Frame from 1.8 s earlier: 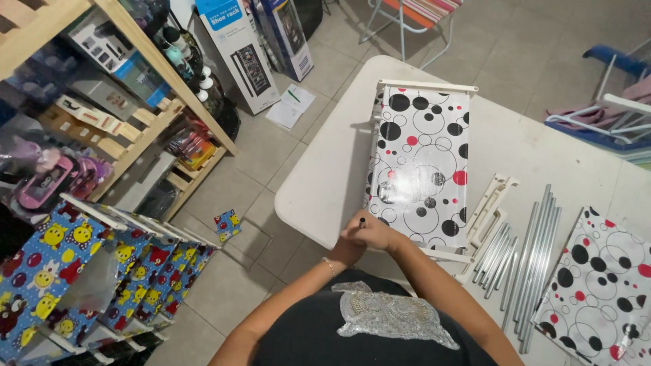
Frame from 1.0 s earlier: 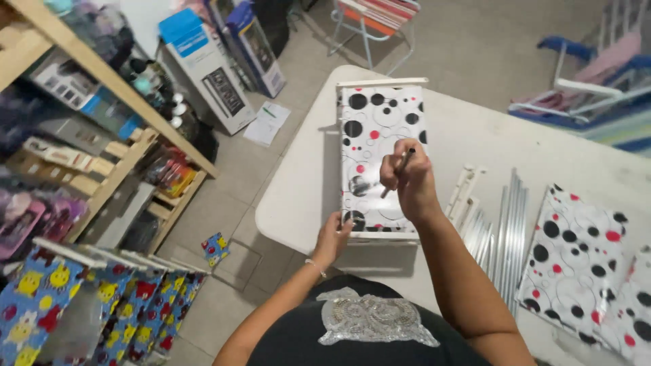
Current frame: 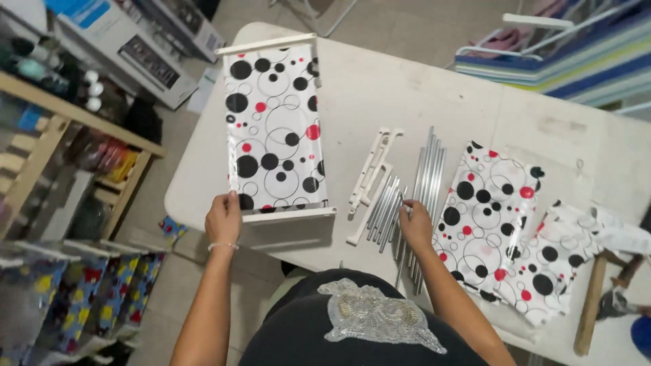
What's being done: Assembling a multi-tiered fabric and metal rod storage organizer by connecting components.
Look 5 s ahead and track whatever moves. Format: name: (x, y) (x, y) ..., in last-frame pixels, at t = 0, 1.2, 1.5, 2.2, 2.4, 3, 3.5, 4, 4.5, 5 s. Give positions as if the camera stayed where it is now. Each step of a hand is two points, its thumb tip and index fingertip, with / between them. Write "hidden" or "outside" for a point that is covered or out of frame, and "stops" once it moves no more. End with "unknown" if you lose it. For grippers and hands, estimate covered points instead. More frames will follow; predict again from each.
polka-dot fabric organizer frame: (277, 140) (247, 146) (246, 146) (230, 154) (224, 151) (216, 157) (226, 154) (214, 153) (236, 147) (235, 141)
polka-dot fabric shelf sleeve: (275, 130) (249, 137) (247, 139) (246, 179) (238, 165) (230, 150) (254, 154) (256, 137) (280, 148) (281, 138)
white plastic side connector: (285, 215) (208, 210) (198, 211) (168, 212) (168, 208) (186, 209) (218, 216) (208, 219) (214, 220) (219, 214)
white plastic side connector: (267, 44) (284, 62) (293, 68) (305, 138) (296, 115) (261, 95) (273, 105) (266, 102) (296, 99) (295, 95)
short metal rod: (404, 244) (369, 223) stops
left hand: (233, 192)/(231, 198) (155, 165)/(173, 170) (163, 156)/(167, 168) (145, 177)/(165, 188) (119, 153)/(156, 169) (125, 137)/(149, 133) (171, 150)/(181, 171) (120, 121)/(149, 131) (174, 137)/(175, 139) (170, 131)/(171, 132)
right hand: (400, 209)/(403, 203) (248, 241)/(244, 235) (237, 242)/(233, 241) (235, 211)/(233, 203) (228, 213)/(227, 206) (193, 217)/(203, 203) (209, 210)/(232, 214) (184, 186)/(201, 186) (167, 196)/(191, 198) (168, 205)/(189, 185)

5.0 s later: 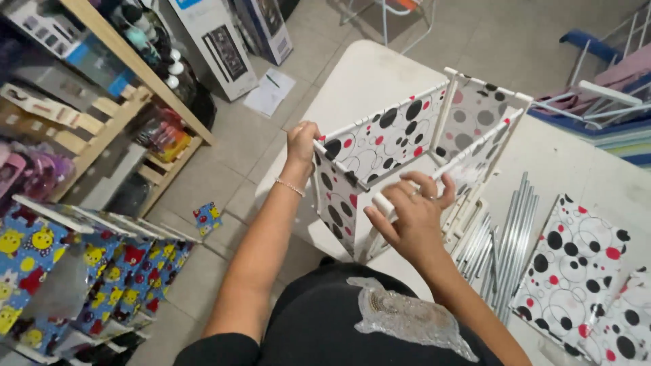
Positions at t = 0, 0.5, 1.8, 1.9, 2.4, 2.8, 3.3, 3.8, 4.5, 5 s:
polka-dot fabric organizer frame: (412, 161) (418, 148) (421, 145) (421, 144) (417, 149) (426, 138) (406, 140) (412, 164) (390, 183) (390, 200)
polka-dot fabric shelf sleeve: (473, 168) (463, 149) (486, 137) (483, 139) (494, 136) (494, 133) (459, 149) (427, 153) (388, 148) (392, 159)
white plastic side connector: (375, 229) (414, 188) (459, 157) (455, 155) (471, 161) (469, 132) (409, 165) (360, 175) (312, 187) (302, 190)
white plastic side connector: (512, 132) (509, 105) (511, 98) (508, 100) (509, 100) (520, 109) (507, 120) (505, 114) (468, 94) (479, 119)
left hand: (316, 135)/(315, 136) (317, 102)/(322, 122) (326, 157)/(338, 177) (326, 159)/(339, 177) (319, 162)/(333, 174) (350, 203)/(366, 216) (323, 189)/(337, 196) (354, 209)/(370, 217) (353, 204)/(362, 209) (344, 206)/(350, 206)
right hand: (363, 214)/(381, 197) (404, 238)/(414, 241) (431, 212)/(440, 221) (430, 210)/(437, 219) (453, 210)/(457, 217) (439, 190)/(443, 197) (390, 230)/(401, 226) (366, 227)/(376, 211) (463, 160)/(486, 145) (500, 156)/(508, 159)

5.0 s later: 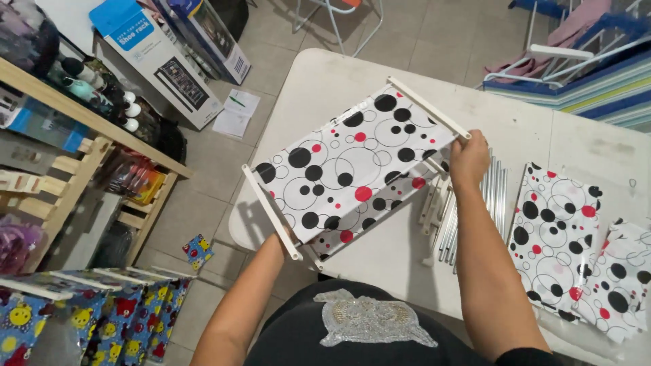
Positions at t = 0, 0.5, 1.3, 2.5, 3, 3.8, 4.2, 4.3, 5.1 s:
polka-dot fabric organizer frame: (361, 203) (381, 213) (353, 216) (340, 209) (333, 205) (326, 199) (328, 193) (326, 199) (313, 196)
polka-dot fabric shelf sleeve: (354, 163) (384, 172) (366, 167) (360, 170) (347, 175) (325, 175) (324, 173) (321, 176) (315, 173)
white plastic side connector: (272, 211) (294, 201) (275, 138) (306, 98) (282, 113) stops
white plastic side connector: (429, 108) (469, 143) (462, 204) (430, 239) (424, 235) (394, 252) (380, 260) (381, 265) (369, 269)
left hand: (318, 217)/(324, 216) (299, 209)/(300, 210) (313, 186)/(318, 193) (390, 277)/(378, 276) (384, 273)/(376, 269) (436, 214)/(432, 204) (436, 227)/(429, 219) (439, 223)/(432, 218) (423, 241)/(423, 229)
right hand: (458, 140)/(465, 141) (491, 184)/(495, 188) (446, 251)/(449, 254) (391, 261)/(406, 284) (389, 259)/(403, 293) (430, 215)/(425, 206) (421, 225)/(415, 223) (421, 223)/(417, 221) (403, 230)/(407, 219)

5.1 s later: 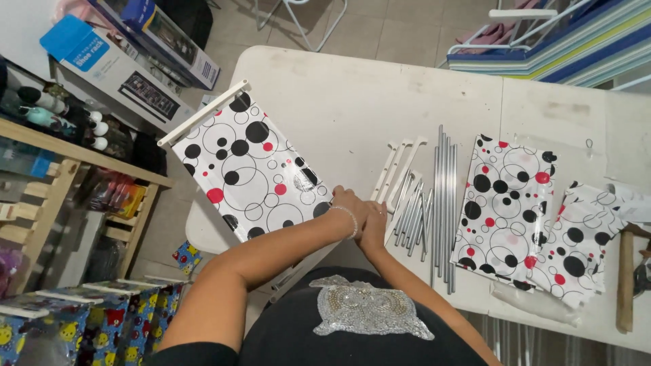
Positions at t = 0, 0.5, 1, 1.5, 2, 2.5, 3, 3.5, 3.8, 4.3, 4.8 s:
polka-dot fabric organizer frame: (254, 193) (261, 186) (290, 167) (305, 184) stops
polka-dot fabric shelf sleeve: (252, 171) (261, 163) (296, 130) (308, 85) (324, 132) (452, 229) (546, 301) outside outside outside outside
white plastic side connector: (203, 113) (219, 100) (262, 68) (241, 45) outside (324, 94) (473, 252) (548, 332) hidden hidden hidden
white plastic side connector: (315, 258) (317, 260) (330, 228) (381, 229) (490, 229) (593, 349) (633, 329) outside hidden hidden hidden
left hand: (361, 226)/(364, 213) (366, 229)/(364, 220) (387, 200)/(381, 190) (388, 226)/(381, 216) (497, 308)/(482, 208) (299, 124)/(305, 111) (479, 284)/(477, 278) outside/(549, 342) outside outside outside
right hand: (351, 216)/(355, 205) (362, 202)/(356, 211) (366, 197)/(359, 196) (371, 223)/(369, 195) (443, 251)/(440, 238) (557, 325)/(569, 301) (618, 340)/(645, 303) (544, 330)/(574, 321) (557, 355)/(576, 357) outside outside

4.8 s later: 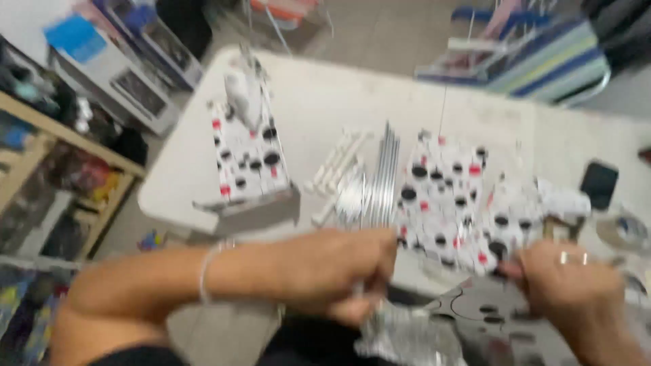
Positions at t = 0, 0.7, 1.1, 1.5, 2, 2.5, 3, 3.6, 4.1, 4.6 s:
polka-dot fabric shelf sleeve: (488, 320) (512, 268) (502, 279) (488, 273) (473, 266) (450, 199) (556, 156) (521, 194) (520, 213) (620, 192)
white plastic side connector: hidden (314, 150) (327, 153) (348, 140) (351, 134) (338, 145) (342, 142) stops
white plastic side connector: hidden (497, 316) (461, 338) (441, 321) (418, 301) (402, 261) (380, 188) (386, 175) (340, 180) (294, 208)
long metal rod: hidden hidden hidden hidden hidden hidden hidden hidden (452, 181) (400, 159)
long metal rod: hidden hidden hidden hidden hidden hidden hidden hidden (421, 233) (400, 217)
left hand: (370, 273)/(367, 264) (314, 105)/(305, 92) (338, 136)/(334, 119) (344, 167)/(344, 162) (342, 140)/(333, 138) (381, 100)/(371, 102) (341, 127)/(383, 144) (390, 173)/(392, 182) (340, 185)/(348, 188) unknown
right hand: (512, 244)/(542, 251) (616, 232)/(601, 242) (621, 286)/(605, 293) unknown

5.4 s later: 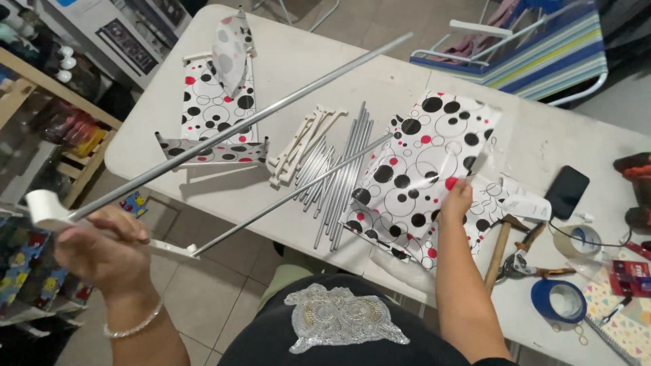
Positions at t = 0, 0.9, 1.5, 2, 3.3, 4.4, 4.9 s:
polka-dot fabric shelf sleeve: (432, 163) (401, 198) stops
white plastic side connector: (117, 234) (232, 200) (334, 210) (324, 222) (297, 240) (343, 187) (322, 175)
long metal rod: (254, 120) (357, 154) (462, 220) (456, 215) (398, 209) (433, 257) (445, 253)
long metal rod: (297, 192) (339, 219) (405, 264) (381, 277) (448, 260) (447, 293) (459, 285)
left hand: (68, 242)/(115, 233) (232, 203)/(251, 218) (321, 219)/(342, 225) (338, 207)/(340, 214) (285, 178)/(304, 190) (333, 214)/(334, 232) (320, 197)/(328, 222)
right hand: (465, 178)/(453, 184) (471, 173)/(475, 164) (345, 207)/(351, 203) (345, 226)/(355, 224) (324, 264)/(332, 261) (333, 262)/(345, 263) (327, 255)/(339, 258)

